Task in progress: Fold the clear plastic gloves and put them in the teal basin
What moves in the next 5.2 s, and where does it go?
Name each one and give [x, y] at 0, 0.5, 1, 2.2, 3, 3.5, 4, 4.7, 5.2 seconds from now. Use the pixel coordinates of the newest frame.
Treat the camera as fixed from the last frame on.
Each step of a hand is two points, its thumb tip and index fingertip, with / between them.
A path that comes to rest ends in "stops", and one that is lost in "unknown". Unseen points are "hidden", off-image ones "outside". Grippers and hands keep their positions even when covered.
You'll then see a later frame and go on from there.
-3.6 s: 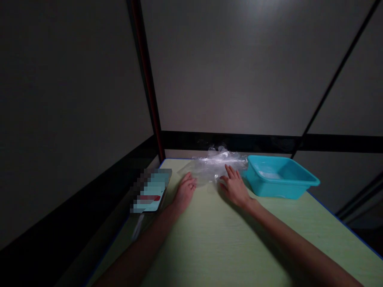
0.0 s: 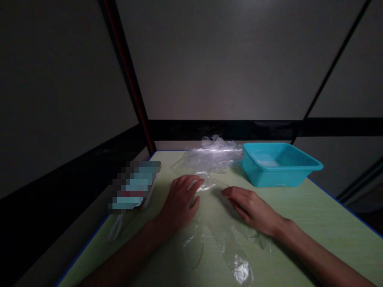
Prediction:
clear plastic glove: [218, 218] [222, 221] [228, 237] [224, 238] [225, 238] [225, 242] [222, 242] [220, 240] [222, 236]
left hand: [195, 196]/[204, 182] [212, 218]/[218, 215] [215, 232]/[225, 222] [214, 222]/[215, 198] [215, 223]/[212, 198] [216, 214]/[216, 196] [219, 222]/[221, 199] unknown
right hand: [232, 202]/[221, 200] [239, 193]/[231, 189] [238, 192]/[230, 187] [220, 217]/[214, 193] [228, 205]/[228, 182] [221, 213]/[218, 188] [223, 204]/[219, 185] [227, 197]/[221, 180] [227, 191]/[223, 174]

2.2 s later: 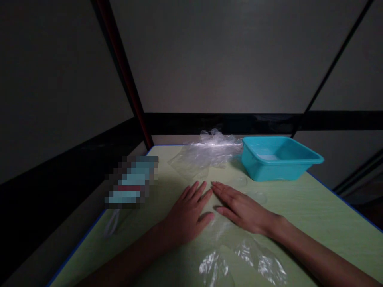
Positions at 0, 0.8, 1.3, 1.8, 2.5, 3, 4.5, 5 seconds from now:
clear plastic glove: [223, 231] [224, 231] [224, 235] [221, 235] [219, 233] [221, 229] [219, 219] [219, 219]
left hand: [213, 216]/[213, 192] [214, 217]/[210, 193] [215, 208]/[215, 190] [217, 216]/[220, 193] unknown
right hand: [219, 211]/[212, 187] [226, 199]/[227, 176] [220, 206]/[217, 182] [222, 199]/[217, 179] [226, 191]/[220, 174] [226, 186]/[222, 168] [225, 188]/[222, 173] [228, 185]/[223, 173]

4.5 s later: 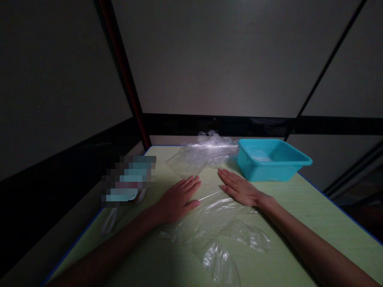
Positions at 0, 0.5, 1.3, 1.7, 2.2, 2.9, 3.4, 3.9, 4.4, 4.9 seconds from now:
left hand: [199, 204]/[202, 183] [198, 206]/[199, 183] [214, 204]/[220, 191] [196, 200]/[199, 184] [198, 206]/[200, 185] [198, 206]/[200, 184] [198, 199]/[198, 179] [247, 211]/[239, 189] [204, 203]/[205, 186] [202, 206]/[200, 185]
right hand: [221, 188]/[218, 173] [224, 186]/[220, 173] [223, 184]/[219, 174] [223, 184]/[218, 173] [228, 176]/[221, 164] [245, 231]/[238, 195] [246, 231]/[239, 195] unknown

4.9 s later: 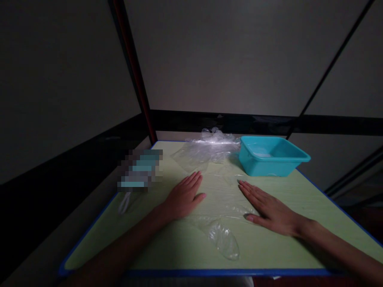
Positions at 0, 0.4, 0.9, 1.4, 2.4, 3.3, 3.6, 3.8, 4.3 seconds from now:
clear plastic glove: [219, 206] [214, 207] [214, 208] [215, 211] [212, 212] [213, 211] stops
left hand: [205, 196]/[203, 178] [206, 196]/[204, 178] [206, 197]/[204, 178] [210, 204]/[208, 182] [195, 207]/[190, 184] stops
right hand: [248, 218]/[241, 186] [217, 229]/[215, 187] [226, 255]/[218, 200] [227, 260]/[218, 200] [230, 256]/[217, 205] [243, 257]/[223, 221] unknown

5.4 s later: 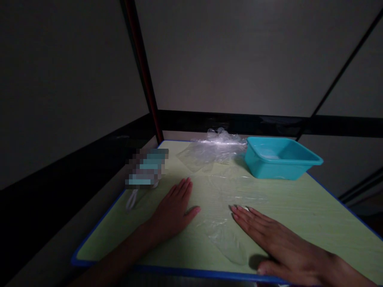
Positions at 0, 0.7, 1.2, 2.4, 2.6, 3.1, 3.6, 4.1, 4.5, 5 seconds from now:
left hand: [198, 209]/[192, 185] [205, 207]/[204, 180] [220, 207]/[222, 183] [209, 184]/[215, 184] [207, 181]/[213, 180] [208, 188]/[212, 172] [212, 195]/[216, 172] [206, 187]/[210, 168] [199, 180]/[203, 164] [198, 179]/[201, 165]
right hand: [259, 275]/[236, 219] [255, 220]/[241, 187] [223, 190]/[220, 171] [231, 175]/[229, 171] [234, 172]/[230, 171] [242, 185]/[229, 170] [231, 203]/[221, 175] [238, 199]/[230, 171] [240, 190]/[232, 172] [240, 185]/[234, 170]

